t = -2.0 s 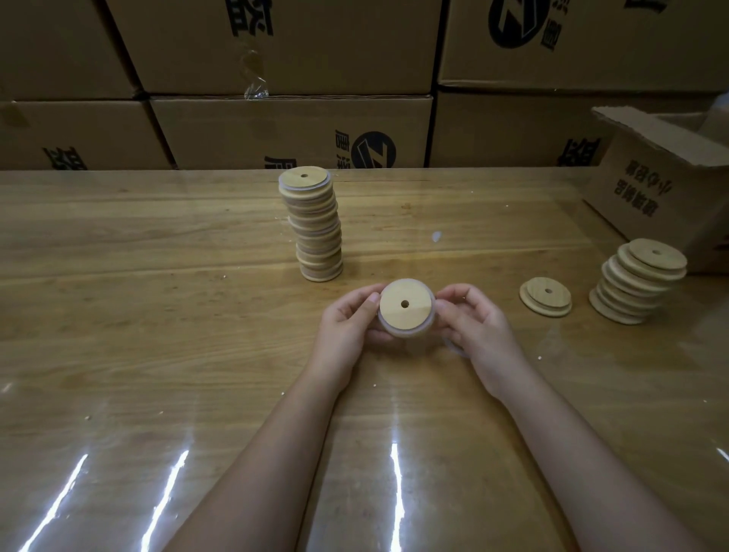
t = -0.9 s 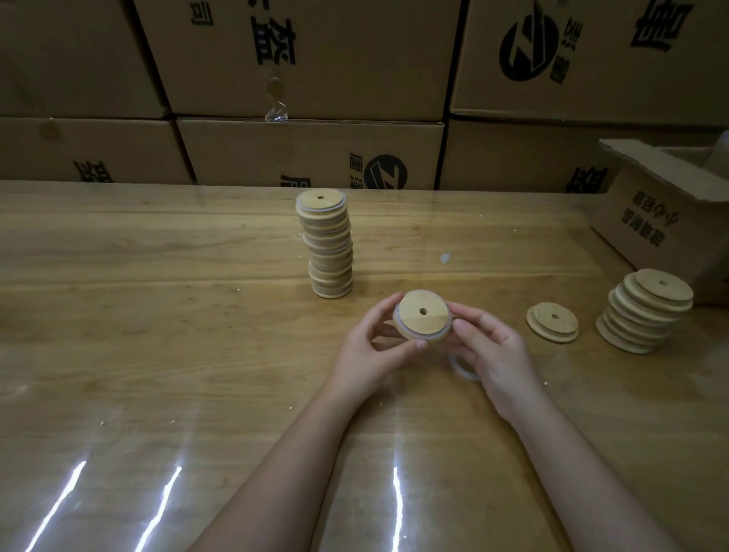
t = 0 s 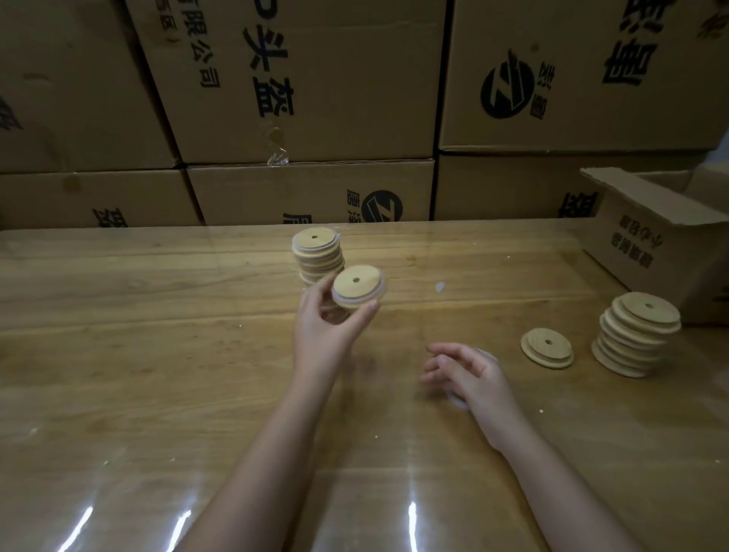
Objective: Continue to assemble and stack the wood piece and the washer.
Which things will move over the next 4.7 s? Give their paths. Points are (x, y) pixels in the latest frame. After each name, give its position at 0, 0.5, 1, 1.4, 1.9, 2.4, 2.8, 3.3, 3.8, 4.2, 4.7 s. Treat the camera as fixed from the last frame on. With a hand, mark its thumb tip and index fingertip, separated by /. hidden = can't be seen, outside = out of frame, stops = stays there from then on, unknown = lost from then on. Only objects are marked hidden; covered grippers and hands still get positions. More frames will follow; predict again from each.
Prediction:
round wooden lid with white washer fitted: (358, 286) (307, 230) (314, 230) stops
round wooden lid with hole: (547, 347) (547, 347) (547, 347) (547, 347) (541, 344) (533, 346) (524, 347) (409, 353) (393, 342) (396, 342) (413, 365)
white silicone washer ring: (464, 389) (464, 389) (464, 389) (464, 389) (464, 389) (464, 389) (464, 389) (465, 391) (465, 393) (453, 390) (415, 372)
left hand: (375, 304)/(339, 274) (321, 238)/(286, 222) (323, 248)/(277, 224) (404, 368)/(410, 367) (405, 379)/(415, 378) (407, 379)/(416, 378) (408, 378)/(415, 376) (410, 363)/(407, 352) (393, 359)/(385, 347) (393, 349)/(388, 346) (407, 359)/(401, 342)
right hand: (437, 357)/(426, 349) (436, 357)/(425, 354) (436, 355)/(426, 355) (455, 349)/(446, 353) (525, 358)/(533, 337) (527, 353)/(536, 341) (513, 349)/(534, 325) (412, 379)/(408, 331) (452, 376)/(452, 363) (444, 369)/(447, 373) (431, 355)/(431, 354)

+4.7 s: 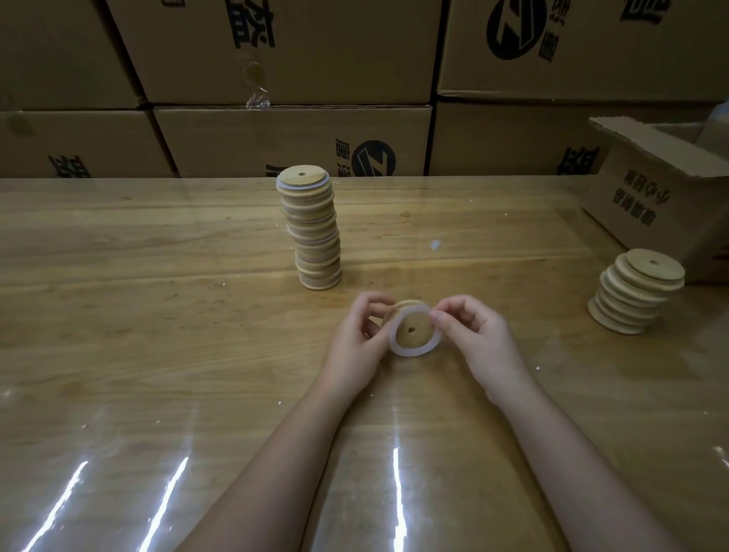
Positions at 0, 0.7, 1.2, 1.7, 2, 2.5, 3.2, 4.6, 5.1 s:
left hand: (404, 319)/(399, 301) (405, 321)/(401, 326) (404, 319)/(401, 323) (398, 317)/(396, 324) (400, 319)/(397, 326) (403, 321)/(396, 327) (401, 316)/(411, 305) (409, 328)/(407, 310) (412, 327)/(411, 313)

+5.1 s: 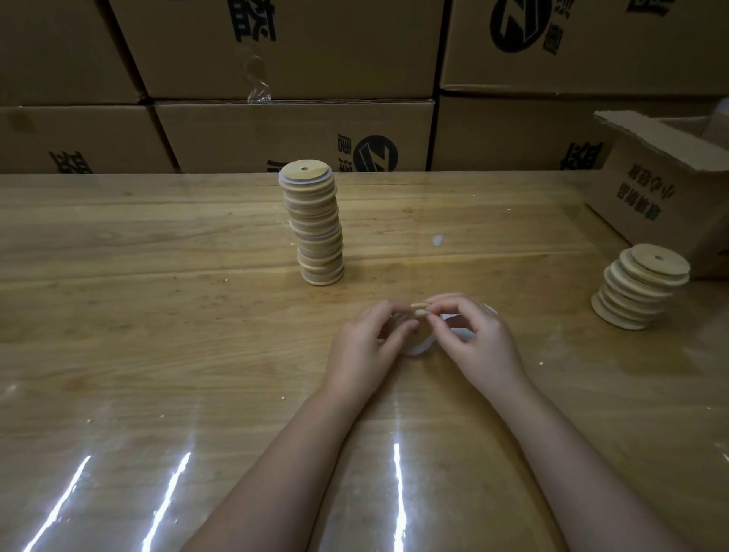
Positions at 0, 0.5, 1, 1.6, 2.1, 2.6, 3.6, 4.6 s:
white silicone washer ring: (417, 332) (415, 328) (416, 328) (415, 327) (412, 329) (414, 325) (414, 327) (413, 318)
left hand: (415, 322)/(414, 309) (410, 321)/(409, 317) (410, 321)/(409, 317) (404, 317)/(410, 297) (411, 318)/(416, 298) (408, 319)/(411, 292) (408, 330)/(410, 307) (405, 316)/(405, 295)

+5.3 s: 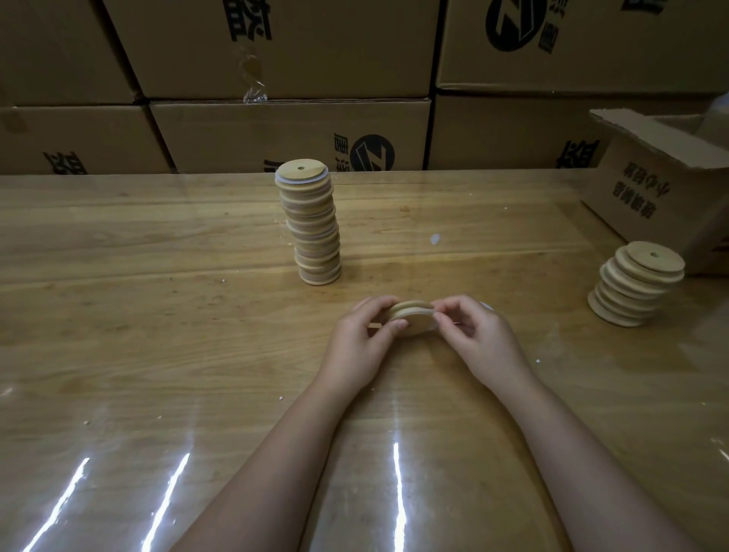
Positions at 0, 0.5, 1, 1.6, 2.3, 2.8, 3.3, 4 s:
left hand: (401, 320)/(400, 301) (405, 319)/(404, 297) (405, 319)/(403, 299) (407, 326)/(407, 309) (411, 326)/(412, 305) (403, 314)/(401, 318) (398, 319)/(399, 303) (405, 328)/(404, 308)

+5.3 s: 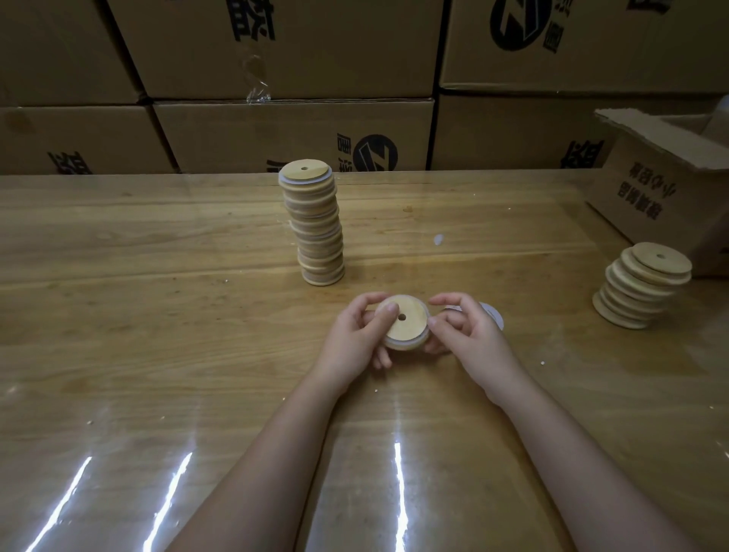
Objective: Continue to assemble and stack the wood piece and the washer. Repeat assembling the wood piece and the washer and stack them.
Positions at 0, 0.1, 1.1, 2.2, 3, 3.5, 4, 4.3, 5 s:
round wooden lid with hole: (403, 321) (400, 322) (407, 304) (298, 143) (302, 160) stops
white silicone washer ring: (403, 324) (400, 325) (407, 307) (298, 146) (302, 164) stops
round wooden lid with hole: (661, 261) (661, 261) (661, 261) (661, 261) (661, 261) (661, 261) (661, 261) (662, 258) (530, 275)
left hand: (394, 306)/(394, 299) (389, 302)/(393, 303) (397, 318)/(392, 286) (325, 156)/(280, 128) (330, 202)/(309, 178) (419, 335)/(429, 327) (415, 333)/(421, 329) (412, 334)/(419, 328) (420, 322)/(425, 320)
right hand: (427, 318)/(427, 304) (423, 321)/(420, 304) (429, 316)/(421, 293) (429, 318)/(418, 308) (426, 319)/(415, 315) (415, 331)/(409, 328) (579, 280)/(573, 259) (627, 289)/(655, 244) (542, 290)/(534, 261)

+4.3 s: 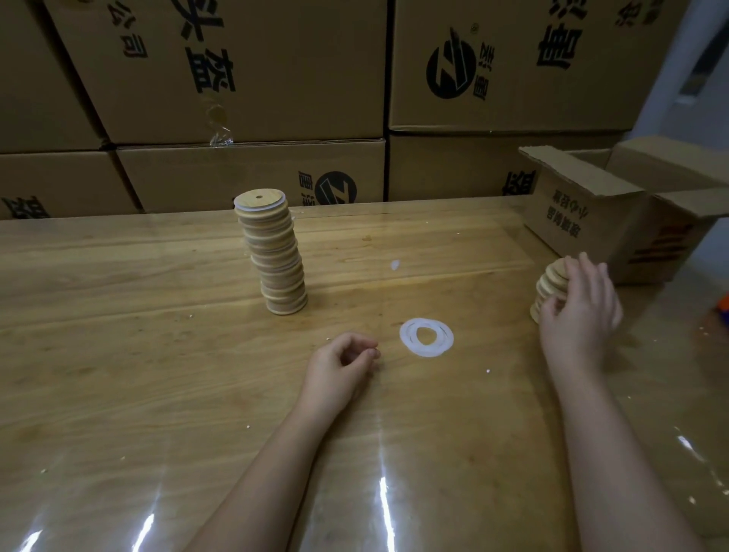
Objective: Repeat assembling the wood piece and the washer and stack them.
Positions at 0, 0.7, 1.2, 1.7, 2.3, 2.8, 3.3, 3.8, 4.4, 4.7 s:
round wooden lid with hole: (575, 271) (466, 292) (367, 335) (370, 333) (357, 321) stops
short stack of wooden lids: (555, 299) (555, 299) (555, 299) (532, 294) (453, 293) stops
white silicone washer ring: (426, 336) (426, 336) (426, 336) (426, 336) (426, 336) (418, 333) (454, 301) (450, 300) stops
white silicone washer ring: (428, 339) (428, 339) (428, 339) (428, 339) (428, 339) (428, 339) (428, 339) (424, 327) (421, 310) (419, 319)
left hand: (371, 353)/(376, 348) (376, 342)/(381, 339) (353, 336)/(356, 320) (358, 335)/(358, 317) (351, 328)/(349, 318) (346, 324)/(346, 315) (339, 315)/(340, 306) stops
right hand: (554, 299)/(570, 260) (479, 305)/(469, 280) (501, 293)/(551, 252) (508, 315)/(566, 263) (470, 297)/(489, 279) (414, 348)/(417, 345) (446, 307)/(445, 304) (433, 334)/(433, 341) (432, 324)/(439, 321) (432, 321)/(434, 322)

